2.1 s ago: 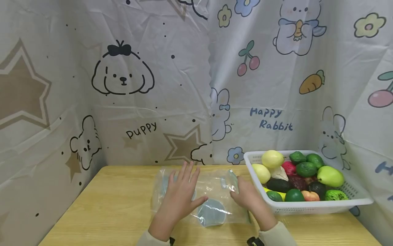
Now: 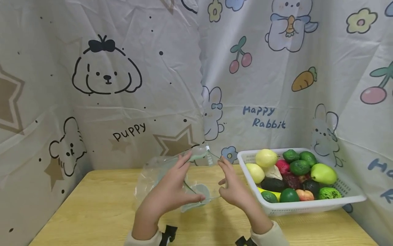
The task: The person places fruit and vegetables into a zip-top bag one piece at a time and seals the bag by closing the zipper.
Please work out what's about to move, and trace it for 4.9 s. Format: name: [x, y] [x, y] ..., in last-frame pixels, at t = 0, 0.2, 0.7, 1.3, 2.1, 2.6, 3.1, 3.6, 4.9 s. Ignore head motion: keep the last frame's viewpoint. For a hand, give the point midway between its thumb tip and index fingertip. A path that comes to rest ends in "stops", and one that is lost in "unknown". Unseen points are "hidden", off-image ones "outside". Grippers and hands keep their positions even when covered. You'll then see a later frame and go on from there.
pale yellow lemon: [266, 158] [266, 158] [266, 158] [263, 157] [262, 156] [262, 156] [241, 131] [224, 161] [219, 170]
left hand: [194, 174] [193, 177] [193, 172] [190, 172] [187, 169] [187, 188] [186, 182] [188, 172] [190, 156]
right hand: [216, 173] [215, 171] [263, 159] [256, 156] [256, 153] [253, 151] [235, 128] [216, 158] [212, 165]

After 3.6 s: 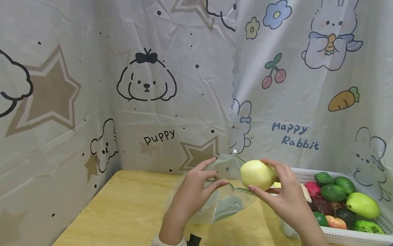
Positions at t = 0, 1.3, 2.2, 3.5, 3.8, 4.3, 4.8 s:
clear zip-top bag: [214, 193] [216, 192] [225, 191] [230, 192] stops
pale yellow lemon: [258, 175] [252, 184] [207, 216] [211, 210] stops
smooth dark green lime: hidden hidden hidden hidden [313, 201] [285, 162] [259, 173]
left hand: [220, 182] [222, 166] stops
right hand: [248, 171] [244, 178] [265, 170] unknown

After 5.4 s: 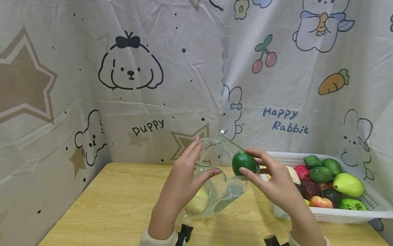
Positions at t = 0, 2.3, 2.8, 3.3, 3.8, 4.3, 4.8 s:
smooth dark green lime: [244, 164] [187, 211] stops
yellow banana: [306, 202] hidden [284, 182] [302, 171] [295, 166] [260, 153] [237, 170]

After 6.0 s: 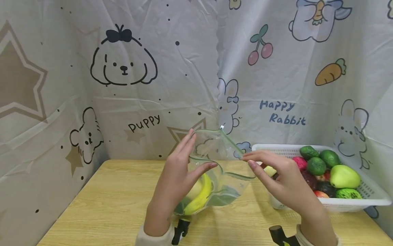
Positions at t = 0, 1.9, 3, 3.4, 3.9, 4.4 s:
bumpy green lime: hidden hidden [263, 143] [240, 155] [236, 154] [231, 153]

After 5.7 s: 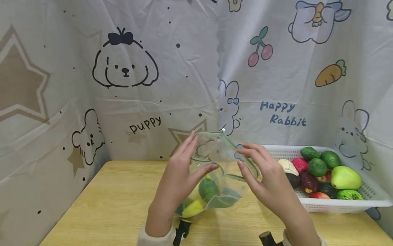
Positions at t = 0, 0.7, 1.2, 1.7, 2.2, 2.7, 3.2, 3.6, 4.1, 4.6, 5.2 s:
yellow banana: [198, 204] [196, 205] [195, 206] [196, 206] [194, 207] [194, 207] [194, 207] [195, 208] [196, 208] [197, 209] [196, 212]
large yellow-green pear: [346, 178] [346, 178] [343, 178] [335, 178] [326, 179] [311, 180] [299, 160] [267, 147] [229, 154] [209, 176] [192, 200]
left hand: [204, 149] [196, 148] stops
right hand: [232, 157] [275, 159] [330, 174] [321, 176] [306, 179] [291, 178] [282, 155] [252, 145] [215, 147] [208, 147] [215, 148]

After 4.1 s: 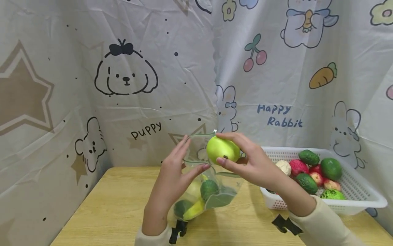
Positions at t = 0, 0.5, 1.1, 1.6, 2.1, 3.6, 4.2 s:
large yellow-green pear: [223, 150] [206, 172] [191, 193] [190, 195] [187, 194] [192, 191] [190, 192]
bumpy green avocado: [306, 182] [306, 182] [306, 182] [306, 182] [306, 182] [306, 180] [307, 167]
right hand: [213, 148] [207, 148] [214, 149] [235, 140] [272, 147] [293, 179] [295, 162]

